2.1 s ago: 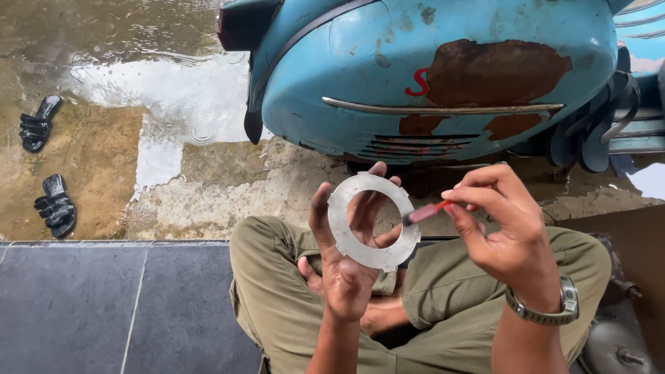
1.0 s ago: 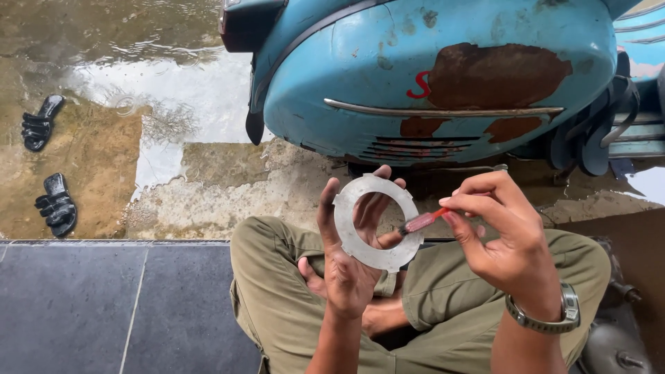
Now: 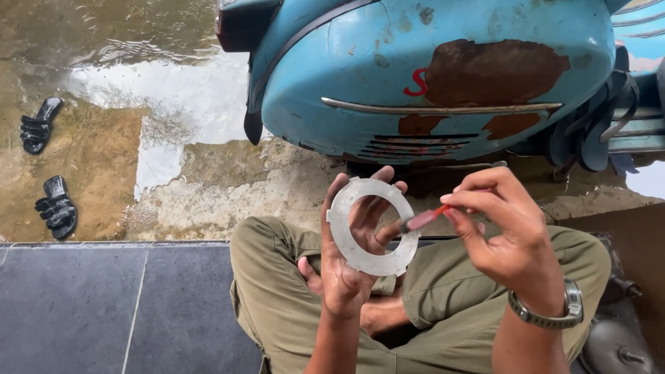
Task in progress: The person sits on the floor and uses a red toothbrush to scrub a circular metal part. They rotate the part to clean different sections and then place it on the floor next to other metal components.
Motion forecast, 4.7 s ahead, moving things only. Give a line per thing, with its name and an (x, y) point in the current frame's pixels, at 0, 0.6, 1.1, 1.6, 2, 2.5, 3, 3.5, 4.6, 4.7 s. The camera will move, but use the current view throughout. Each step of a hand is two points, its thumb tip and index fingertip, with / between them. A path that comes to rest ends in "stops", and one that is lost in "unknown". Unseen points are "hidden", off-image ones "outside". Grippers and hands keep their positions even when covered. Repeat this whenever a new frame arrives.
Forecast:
left hand: (355, 273)/(344, 176) (371, 281)/(349, 180) (373, 284)/(349, 181) (375, 283)/(343, 182) (379, 283)/(344, 182) (387, 281)/(347, 182) (389, 287)/(346, 173) stops

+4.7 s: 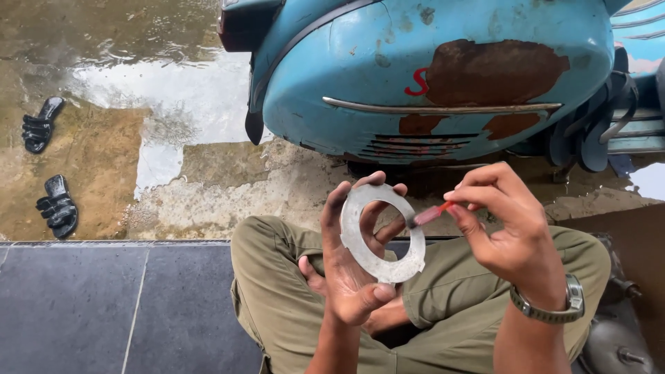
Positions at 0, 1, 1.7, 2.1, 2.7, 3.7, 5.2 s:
red toothbrush: (447, 206) (444, 216) (440, 220) (440, 219) (441, 219) (445, 216) (450, 216)
left hand: (391, 289)/(347, 184) (390, 287)/(343, 184) (399, 289)/(347, 185) (400, 289)/(344, 188) (406, 289)/(343, 190) stops
right hand: (451, 215)/(448, 203) (446, 224)/(445, 211) (446, 228)/(441, 214) (447, 226)/(444, 212) (445, 227)/(442, 213) (451, 225)/(448, 212) (455, 223)/(453, 210)

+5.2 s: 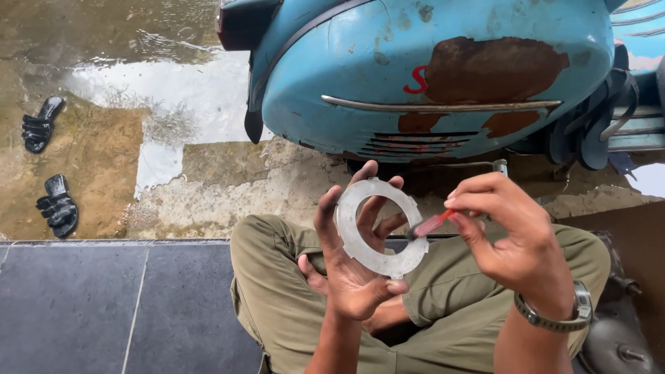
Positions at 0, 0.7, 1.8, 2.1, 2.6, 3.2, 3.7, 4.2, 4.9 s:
silver metal clutch ring: (381, 228) (379, 226) (375, 228) (379, 228) (454, 236) (643, 313) (647, 325) (603, 318) (607, 326)
red toothbrush: (448, 214) (442, 221) (443, 223) (442, 229) (521, 219) outside outside (636, 364) (636, 373)
dark clutch friction ring: hidden hidden hidden hidden hidden hidden (586, 308) (586, 308) (560, 291)
left hand: (408, 287)/(337, 190) (407, 284)/(337, 190) (403, 288)/(330, 193) (399, 289)/(336, 188) (460, 288)/(417, 184) (623, 357)/outside (656, 325)/outside (566, 283)/(576, 272) (545, 287)/(548, 287)
right hand: (453, 221)/(451, 208) (448, 228)/(443, 214) (450, 229)/(445, 217) (451, 237)/(444, 223) (508, 226)/(501, 214) outside outside (627, 341)/(623, 336) (630, 352)/(626, 346)

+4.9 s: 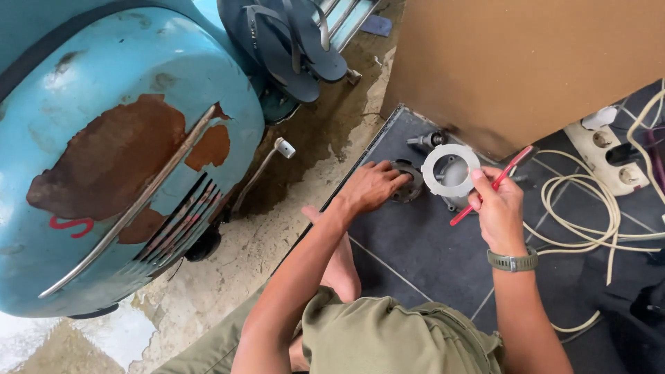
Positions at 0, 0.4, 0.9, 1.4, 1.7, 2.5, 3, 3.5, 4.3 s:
silver metal clutch ring: (451, 170) (415, 179) (400, 171) (397, 177) (394, 178) (397, 165) (389, 150) (395, 146) (307, 177)
red toothbrush: (494, 184) (454, 178) (436, 172) (425, 174) (418, 172) (434, 161) (430, 149) (436, 135) (304, 127)
dark clutch friction ring: (404, 181) (372, 144) (354, 163) (348, 164) (355, 167) (354, 180) (361, 189) stops
left hand: (399, 183)/(402, 179) (367, 149)/(364, 135) (354, 161)/(343, 150) (347, 163)/(337, 153) (358, 170)/(349, 155) (345, 177)/(335, 173) (353, 187)/(346, 181) (350, 173)/(344, 172) (252, 168)/(310, 153)
right hand: (477, 173)/(473, 170) (433, 178)/(438, 170) (415, 172)/(422, 167) (412, 185)/(424, 177) (407, 177)/(414, 172) (413, 156)/(413, 152) (409, 141)/(408, 140) (411, 132)/(411, 129) (299, 152)/(295, 153)

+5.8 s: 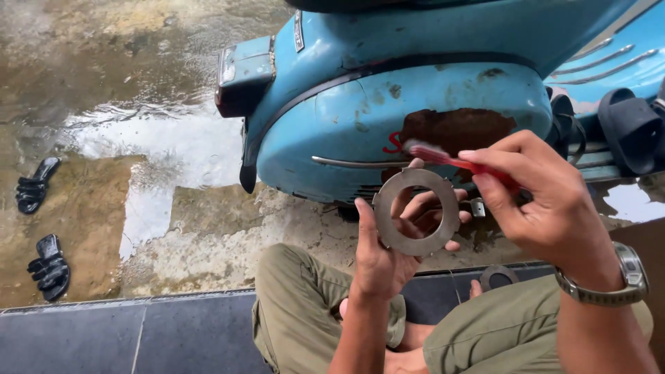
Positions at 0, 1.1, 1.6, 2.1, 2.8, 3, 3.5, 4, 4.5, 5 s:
silver metal clutch ring: (417, 212) (413, 234) (415, 243) (416, 247) (418, 248) (414, 248) (419, 250) stops
red toothbrush: (468, 165) (429, 227) (453, 219) (457, 217) (451, 226) (455, 217) (445, 234) (452, 230) (455, 224) (447, 230)
left hand: (355, 200)/(417, 159) (365, 223)/(405, 187) (371, 240)/(408, 195) (373, 245)/(409, 197) (376, 248)/(411, 199) (372, 248)/(408, 199) (378, 253)/(412, 200) (381, 258)/(412, 201) stops
right hand: (479, 180)/(467, 158) (443, 238)/(436, 225) (468, 228)/(466, 217) (472, 228)/(469, 214) (464, 236)/(462, 222) (468, 229)/(466, 215) (461, 243)/(458, 229) (465, 238)/(463, 224) (469, 235)/(466, 220) (462, 240)/(460, 226)

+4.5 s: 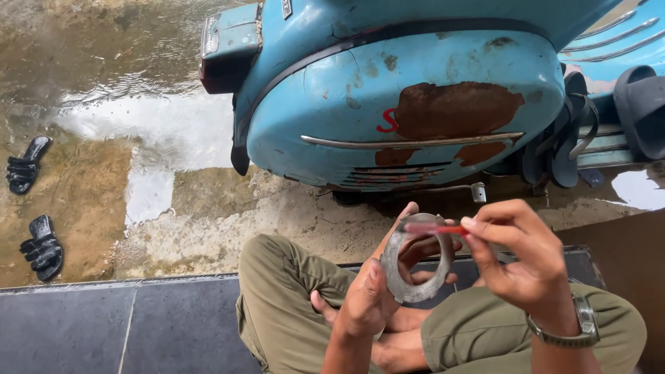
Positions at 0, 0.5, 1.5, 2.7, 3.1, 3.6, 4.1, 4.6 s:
silver metal clutch ring: (418, 258) (417, 257) (405, 248) (466, 258) (464, 249) (455, 247) (410, 234) (385, 231)
red toothbrush: (455, 230) (447, 235) (451, 218) (524, 253) (522, 267) (506, 244) (512, 222) (416, 239)
dark clutch friction ring: hidden hidden hidden (514, 261) (514, 261) (526, 265) (525, 243) (422, 261)
left hand: (378, 265)/(412, 205) (377, 265)/(412, 205) (368, 257)/(399, 197) (439, 242)/(465, 221) (437, 232)/(463, 213) (427, 227)/(465, 221) (385, 216)/(413, 206) (358, 211)/(386, 212)
right hand: (468, 241)/(467, 226) (461, 246)/(460, 231) (464, 230)/(464, 218) (528, 270)/(530, 269) (534, 283)/(533, 274) (507, 258)/(510, 247) (513, 240)/(518, 237) (416, 250)/(424, 248)

